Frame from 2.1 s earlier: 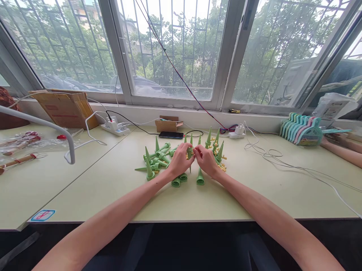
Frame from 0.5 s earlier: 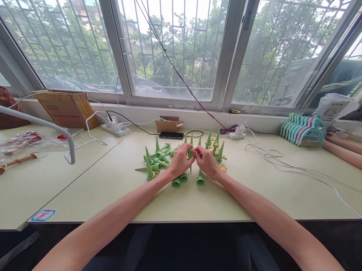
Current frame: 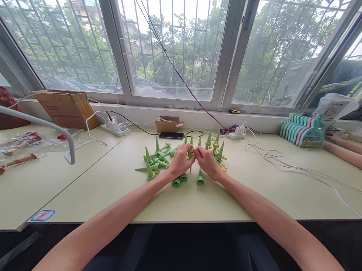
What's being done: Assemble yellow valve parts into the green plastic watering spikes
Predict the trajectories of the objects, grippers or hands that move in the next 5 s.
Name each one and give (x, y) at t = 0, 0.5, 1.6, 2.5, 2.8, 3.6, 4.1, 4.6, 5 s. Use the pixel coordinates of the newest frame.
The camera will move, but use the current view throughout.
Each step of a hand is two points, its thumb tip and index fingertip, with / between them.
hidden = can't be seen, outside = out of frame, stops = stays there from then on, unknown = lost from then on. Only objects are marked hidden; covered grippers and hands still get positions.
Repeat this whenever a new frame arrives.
green plastic watering spike: (191, 159) (191, 159) (190, 159) (190, 159) (190, 159) (190, 161) (188, 165) (188, 168) (188, 168)
right hand: (194, 150)/(195, 156) (194, 151)/(193, 155) (194, 151)/(194, 155) (194, 151)/(194, 156) (193, 151)/(194, 156) (197, 148)/(199, 155) (201, 144)/(203, 152) (202, 144)/(203, 150) (202, 144)/(202, 146)

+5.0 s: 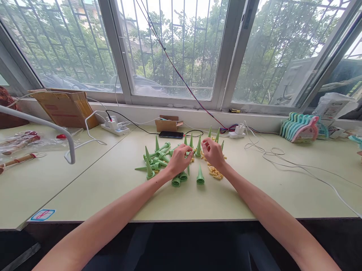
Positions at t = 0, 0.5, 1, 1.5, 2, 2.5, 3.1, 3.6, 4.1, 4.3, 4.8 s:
green plastic watering spike: (200, 177) (200, 177) (200, 177) (200, 176) (198, 172) (196, 167) (196, 164) (197, 162) (197, 159) (196, 154) (193, 150)
left hand: (192, 152)/(193, 153) (191, 152)/(192, 152) (191, 152)/(192, 152) (191, 152)/(193, 152) (192, 152)/(193, 153) (195, 156)/(196, 154) (197, 161)/(197, 159) (197, 161)/(195, 162) (197, 161)/(195, 162) (196, 158)/(193, 159) (196, 155)/(193, 156)
right hand: (202, 143)/(202, 146) (195, 162)/(199, 164) (199, 163)/(195, 162) (197, 165)/(194, 162) (197, 159)/(196, 158) (198, 153)/(197, 152) (199, 150)/(197, 147) (198, 147)/(199, 153) (201, 144)/(202, 151) (199, 146)/(203, 153) (207, 162)/(209, 164)

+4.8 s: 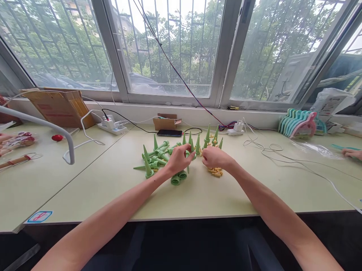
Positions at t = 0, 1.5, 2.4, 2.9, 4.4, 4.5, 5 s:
left hand: (195, 153)/(192, 154) (192, 149)/(191, 148) (191, 146)/(189, 146) (191, 146)/(189, 147) (193, 150)/(190, 152) (193, 150)/(190, 152) (193, 148)/(191, 148)
right hand: (206, 160)/(208, 162) (196, 150)/(196, 152) (194, 148)/(192, 152) stops

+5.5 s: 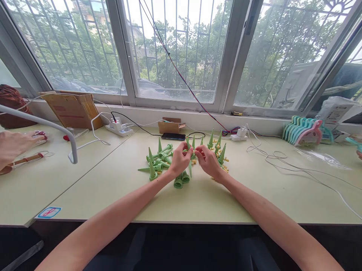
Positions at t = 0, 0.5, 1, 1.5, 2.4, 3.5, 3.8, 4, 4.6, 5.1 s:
green plastic watering spike: (189, 148) (189, 149) (189, 152) (191, 153) (192, 152) (194, 152) (196, 153) (197, 153) (199, 157) (199, 158)
left hand: (194, 148)/(191, 149) (195, 149)/(192, 151) (196, 152)/(194, 154) (198, 155)/(193, 156) (198, 153)/(195, 154) (192, 145)/(194, 149) (194, 148)/(195, 149) (196, 149)/(195, 148) (198, 153)/(195, 147) (200, 154)/(196, 147)
right hand: (196, 152)/(195, 153) (197, 151)/(196, 154) (198, 151)/(198, 157) (198, 150)/(201, 159) (199, 151)/(201, 159) (202, 148)/(204, 157) stops

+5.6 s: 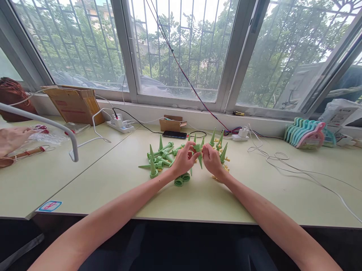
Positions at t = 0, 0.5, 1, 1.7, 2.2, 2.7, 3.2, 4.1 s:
left hand: (201, 154)/(196, 148) (200, 155)/(197, 151) (199, 154)/(198, 146) (192, 142)/(196, 148) (193, 142)/(197, 148) (196, 146)/(197, 148) (199, 152)/(198, 147) (199, 155)/(199, 148)

